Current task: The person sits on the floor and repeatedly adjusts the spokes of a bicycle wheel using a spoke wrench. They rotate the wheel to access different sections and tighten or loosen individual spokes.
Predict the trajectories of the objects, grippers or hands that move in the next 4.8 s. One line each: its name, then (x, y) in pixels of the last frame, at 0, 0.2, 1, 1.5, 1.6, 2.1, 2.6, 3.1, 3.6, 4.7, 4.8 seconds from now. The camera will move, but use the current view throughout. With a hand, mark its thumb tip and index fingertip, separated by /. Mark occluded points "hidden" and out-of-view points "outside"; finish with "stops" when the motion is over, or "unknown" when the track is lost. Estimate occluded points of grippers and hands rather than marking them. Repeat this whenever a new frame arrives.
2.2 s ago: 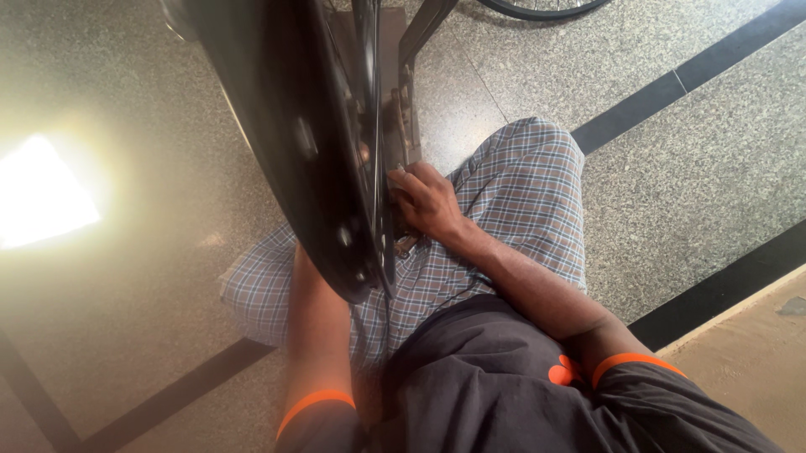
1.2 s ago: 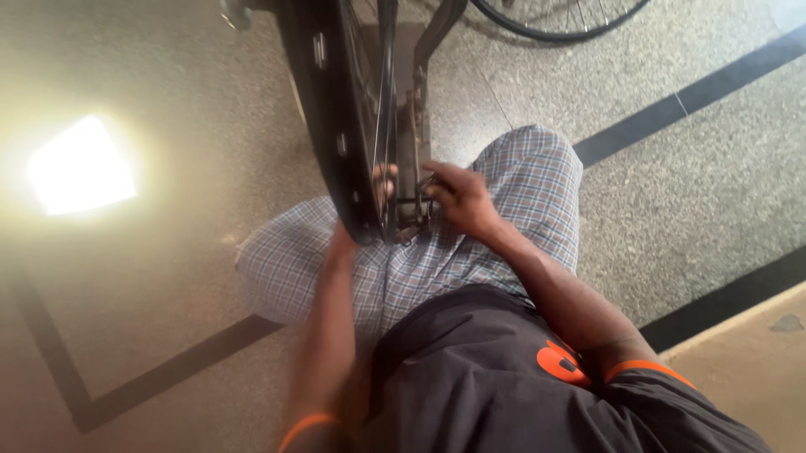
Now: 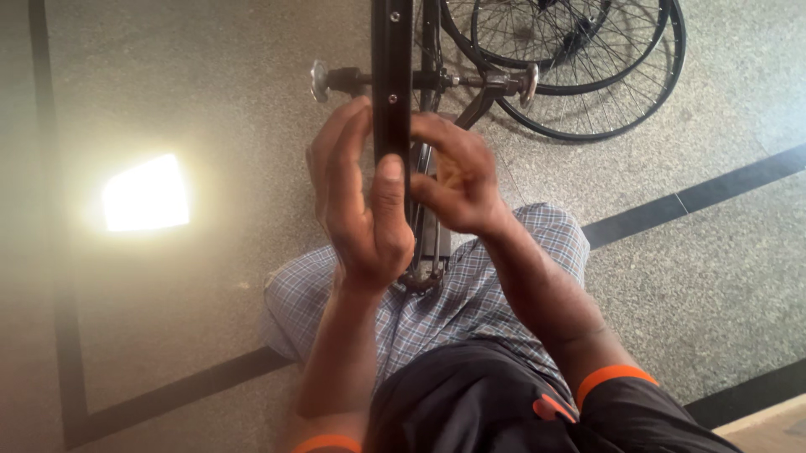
black spoked bicycle wheel: (397, 107) (391, 104) (392, 90) (385, 88) (390, 88) (390, 90) (400, 69) (424, 47) (422, 52) (410, 85) (410, 84)
small metal spoke wrench: hidden hidden (411, 153) (407, 141) (406, 163) (408, 154) (410, 145) (407, 132) (400, 148) hidden hidden
left hand: (384, 164)/(369, 112) (365, 165)/(364, 111) (347, 158)/(360, 113) (375, 157)/(360, 115) (383, 159)/(368, 118) (379, 154)/(380, 109) (389, 130)/(393, 100) (397, 116)/(399, 91) (401, 126)/(399, 91) (375, 150)/(377, 102) (377, 155)/(381, 106)
right hand: (404, 167)/(394, 126) (390, 156)/(393, 128) (424, 166)/(386, 146) (370, 145)/(399, 147) (365, 153)/(383, 141) (406, 191)/(396, 159) (413, 150)/(400, 133) (419, 133)/(389, 123) (401, 154)/(390, 152) (393, 143)/(403, 127) (387, 133)/(417, 146)

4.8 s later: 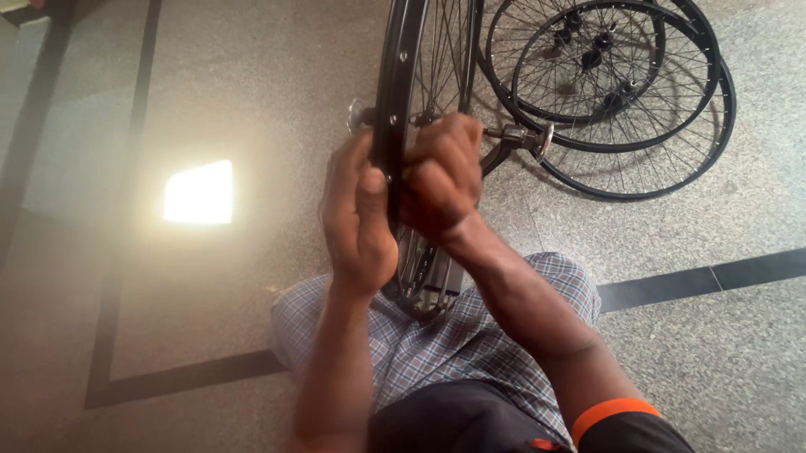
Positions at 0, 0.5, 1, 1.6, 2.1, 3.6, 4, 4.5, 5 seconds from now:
black spoked bicycle wheel: (409, 116) (405, 124) (407, 124) (407, 123) (405, 124) (418, 122) (420, 122) (422, 138) (417, 162)
small metal spoke wrench: hidden (404, 210) (400, 216) (399, 221) (395, 237) hidden hidden hidden (507, 226)
left hand: (367, 179)/(382, 133) (378, 184)/(384, 135) (374, 186)/(382, 139) (375, 174)/(385, 128) (372, 164)/(393, 139) (401, 194)/(400, 148) (403, 198)/(401, 150) (413, 178)/(404, 120) (397, 271)/(423, 215)
right hand: (386, 159)/(413, 174) (412, 217)/(406, 197) (410, 224)/(384, 185) (403, 215)/(403, 219) (402, 262)/(392, 231) (396, 194)/(424, 194) (410, 192)/(430, 176) (421, 247)/(414, 223) (516, 219)/(513, 213)

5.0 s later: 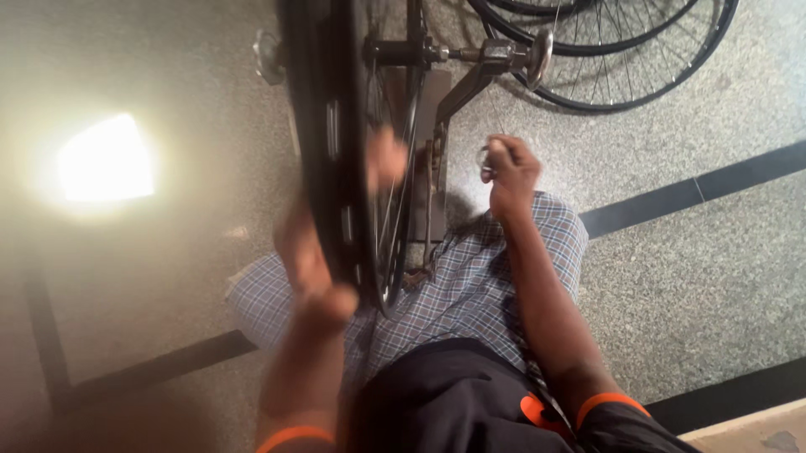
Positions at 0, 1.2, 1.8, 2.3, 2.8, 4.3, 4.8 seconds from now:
black spoked bicycle wheel: (346, 126) (318, 156) (325, 156) (319, 155) (314, 158) (328, 150) (332, 148)
small metal spoke wrench: (485, 160) (452, 151) stops
left hand: (340, 280)/(369, 194) (398, 251)/(394, 220) (397, 232)/(396, 209) (407, 250)/(397, 217) (376, 217)/(395, 209) (384, 191)/(387, 188) (398, 177)/(405, 169)
right hand: (494, 151)/(490, 144) (431, 153)/(448, 149) stops

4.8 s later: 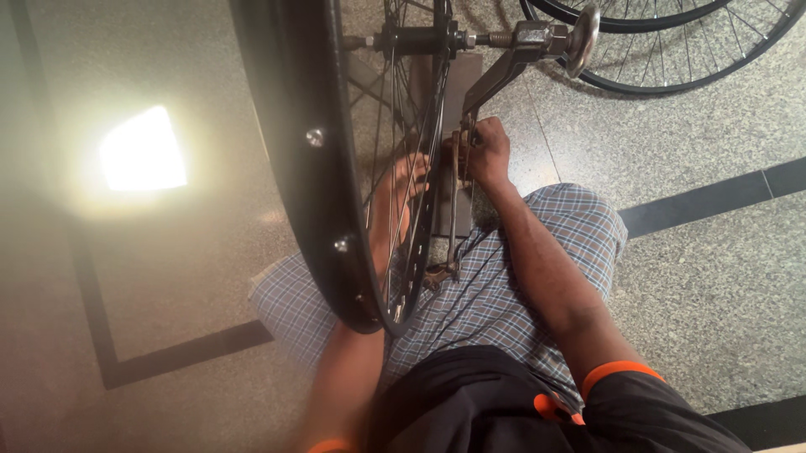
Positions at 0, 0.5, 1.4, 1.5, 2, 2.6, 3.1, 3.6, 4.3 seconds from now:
black spoked bicycle wheel: (340, 138) (356, 134) (380, 148) (383, 150) (395, 153) (400, 143) (404, 129) (405, 125) (405, 139)
small metal spoke wrench: (474, 138) (482, 134) (440, 206) (438, 208) (437, 215) (444, 207) (445, 229) (440, 222) (452, 197)
left hand: (411, 170)/(420, 160) (418, 229)/(412, 211) (418, 180)/(424, 147) (421, 199)/(420, 165) (429, 222)/(435, 209) (445, 223)/(438, 226) (429, 251)/(439, 229) (445, 217)/(432, 192) (441, 176)/(440, 155)
right hand: (451, 141)/(468, 135) (462, 137)/(475, 124) (440, 203)/(437, 198) (439, 209)/(439, 204) (449, 211)/(445, 212) (450, 201)/(445, 192) (445, 224)/(441, 216) (442, 231)/(446, 226) (460, 190)/(451, 180)

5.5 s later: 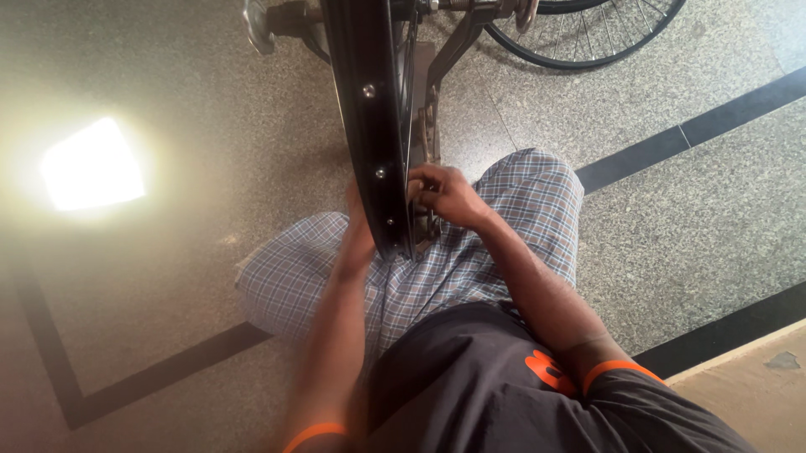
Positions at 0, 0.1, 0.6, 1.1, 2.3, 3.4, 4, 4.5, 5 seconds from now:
black spoked bicycle wheel: (374, 107) (373, 107) (366, 117) (369, 90) (375, 86) (362, 103) (371, 78) (379, 40) (377, 45)
small metal spoke wrench: (421, 191) (422, 192) (428, 155) (417, 170) (412, 213) (428, 183) (423, 178) (422, 186) (418, 182)
left hand: (419, 184)/(402, 186) (418, 185)/(405, 186) (406, 192)/(405, 183) (403, 188)/(401, 163) (409, 211)/(418, 198) (402, 146)/(383, 117) (413, 156)/(411, 148) (422, 187)/(413, 185) (426, 195)/(410, 185)
right hand: (417, 193)/(406, 179) (414, 196)/(404, 179) (431, 158)/(426, 146) (417, 172)/(414, 159) (410, 181)/(411, 177) (429, 175)/(420, 170) (422, 177)/(419, 166) (424, 187)/(419, 177) (418, 174)/(420, 173)

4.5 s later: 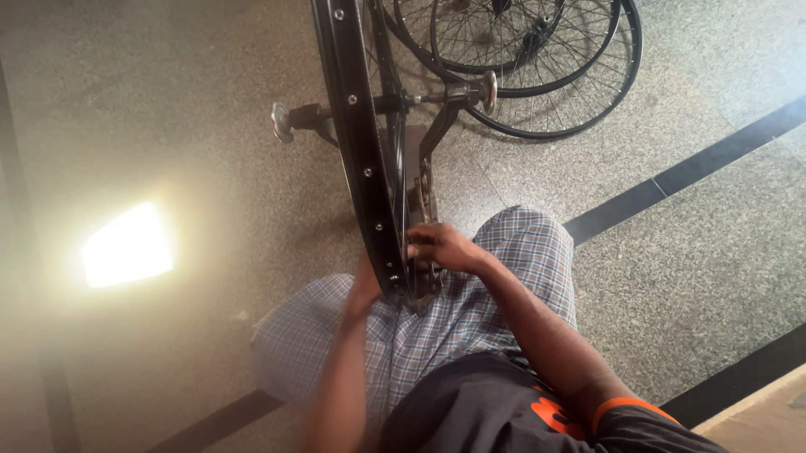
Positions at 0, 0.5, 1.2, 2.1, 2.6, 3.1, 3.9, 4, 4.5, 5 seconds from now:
black spoked bicycle wheel: (365, 132) (364, 136) (361, 134) (366, 133) (362, 133) (360, 136) (376, 137) (373, 136) (368, 135) (363, 165)
left hand: (410, 249)/(403, 248) (415, 257)/(400, 249) (419, 259)/(406, 250) (403, 266)/(407, 256) (416, 261)/(408, 250) (417, 273)/(410, 265) (403, 260)/(409, 255) (403, 258)/(405, 253) (417, 255)/(398, 257) (377, 229)/(370, 236)
right hand: (412, 249)/(407, 241) (406, 238)/(408, 238) (411, 238)/(408, 243) (407, 248)/(402, 242) (417, 252)/(405, 240) (418, 256)/(412, 252) (404, 266)/(405, 257) (405, 266)/(404, 254) (413, 264)/(405, 251) (421, 236)/(414, 231)

